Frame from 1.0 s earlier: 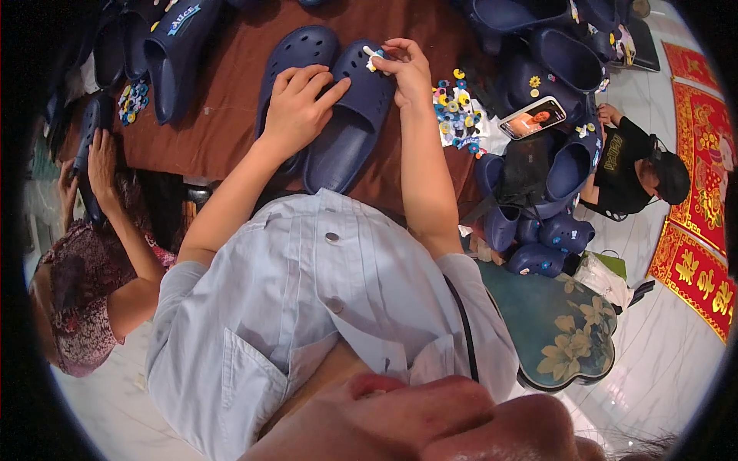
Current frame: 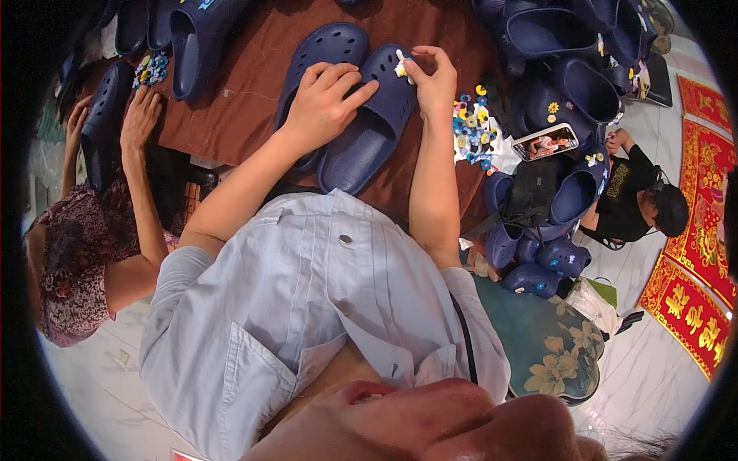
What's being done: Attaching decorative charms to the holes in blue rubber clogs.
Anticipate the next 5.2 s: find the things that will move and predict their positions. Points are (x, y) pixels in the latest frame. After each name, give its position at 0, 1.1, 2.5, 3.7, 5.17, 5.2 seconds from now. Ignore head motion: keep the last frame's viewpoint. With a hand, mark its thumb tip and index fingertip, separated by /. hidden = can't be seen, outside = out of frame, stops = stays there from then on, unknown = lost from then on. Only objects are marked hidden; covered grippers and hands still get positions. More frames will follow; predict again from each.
white and yellow cartoon charm: hidden hidden (478, 141) (341, 36) stops
right hand: (406, 63)/(414, 52) (399, 55)/(408, 46) (473, 145)/(475, 132) (343, 38)/(355, 21) (351, 40)/(352, 38) (351, 39)/(351, 37)

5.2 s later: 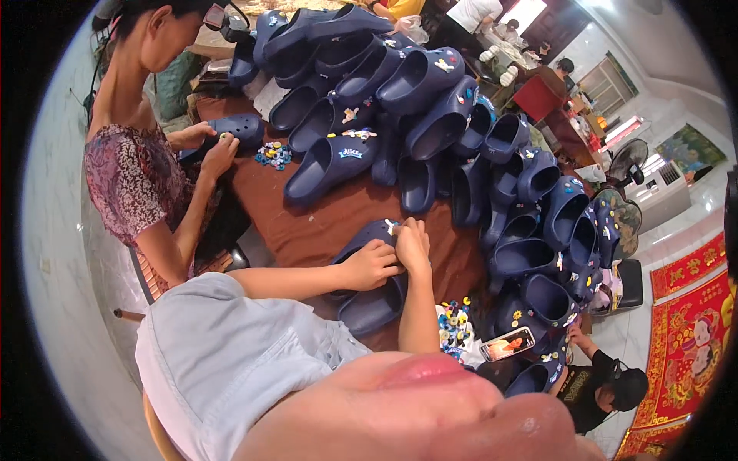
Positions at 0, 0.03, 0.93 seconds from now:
right hand: (398, 235)/(397, 234) (397, 234)/(397, 234) (437, 258)/(440, 244)

